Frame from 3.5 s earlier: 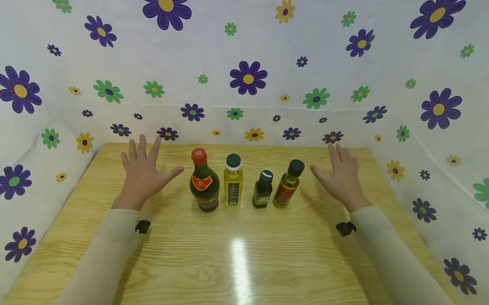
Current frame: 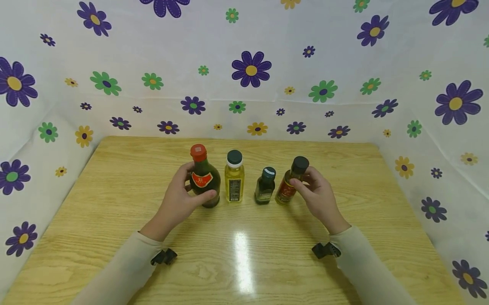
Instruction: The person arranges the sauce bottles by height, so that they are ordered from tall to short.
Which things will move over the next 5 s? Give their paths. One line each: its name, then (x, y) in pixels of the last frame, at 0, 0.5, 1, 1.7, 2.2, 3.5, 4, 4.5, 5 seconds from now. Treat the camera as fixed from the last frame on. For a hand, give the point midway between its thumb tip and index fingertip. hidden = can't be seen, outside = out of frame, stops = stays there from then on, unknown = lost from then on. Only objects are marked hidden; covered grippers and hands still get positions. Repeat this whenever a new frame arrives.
tall green bottle with red cap: (204, 179) (203, 179) (194, 170) (192, 151) (195, 142) stops
left hand: (210, 175) (210, 176) (201, 168) (198, 147) (201, 139) stops

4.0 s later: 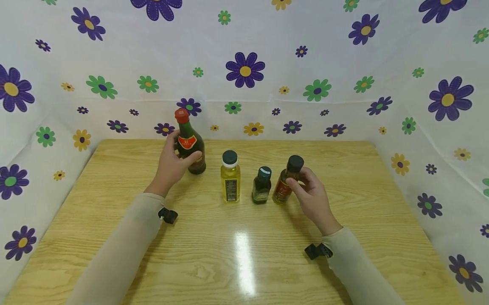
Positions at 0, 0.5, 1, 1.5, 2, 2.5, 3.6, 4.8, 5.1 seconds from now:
left hand: (195, 141) (195, 141) (195, 141) (187, 139) (194, 145) (215, 160) (233, 170) (234, 172) (230, 164)

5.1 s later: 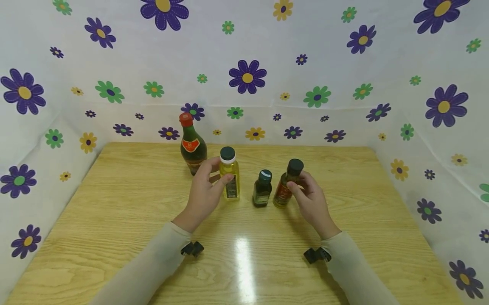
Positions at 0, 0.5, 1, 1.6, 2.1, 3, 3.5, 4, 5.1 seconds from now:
clear bottle of yellow oil with black label: (229, 175) (224, 160) (224, 156) stops
left hand: (231, 167) (225, 150) (224, 147) (224, 146) (224, 143) (223, 145) (217, 148) (180, 135) (195, 138)

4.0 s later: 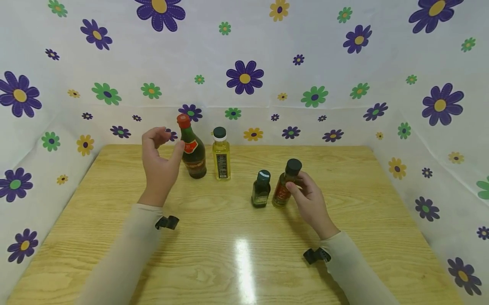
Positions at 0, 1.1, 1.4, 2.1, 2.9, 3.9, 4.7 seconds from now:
slim black-capped bottle with red label: (286, 183) (286, 183) (285, 182) (286, 182) (284, 179) (280, 155) (248, 155)
left hand: (178, 136) (193, 139) stops
right hand: (287, 177) (288, 177) (288, 176) (287, 177) (287, 173) (283, 146) (251, 146)

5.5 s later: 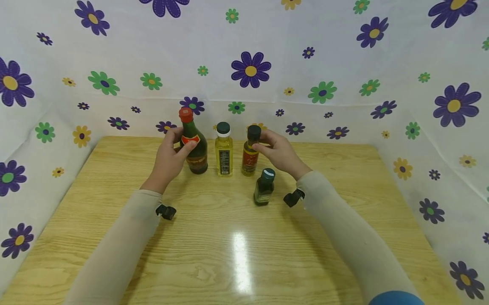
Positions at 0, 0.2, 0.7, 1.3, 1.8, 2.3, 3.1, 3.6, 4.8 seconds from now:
short dark green bottle: (264, 187) (264, 187) (264, 187) (264, 187) (264, 187) (263, 187) (264, 188) (263, 190) (285, 171)
right hand: (253, 142) (253, 142) (252, 141) (276, 144) (274, 173) (265, 181) (265, 182) (265, 187) (287, 165)

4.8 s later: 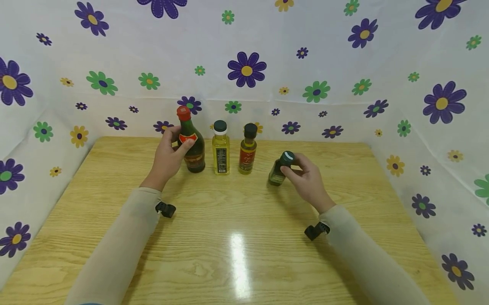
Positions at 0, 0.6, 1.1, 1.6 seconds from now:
short dark green bottle: (280, 169) (278, 161) (274, 160) (273, 158)
right hand: (282, 162) (280, 155) (276, 153) (275, 150)

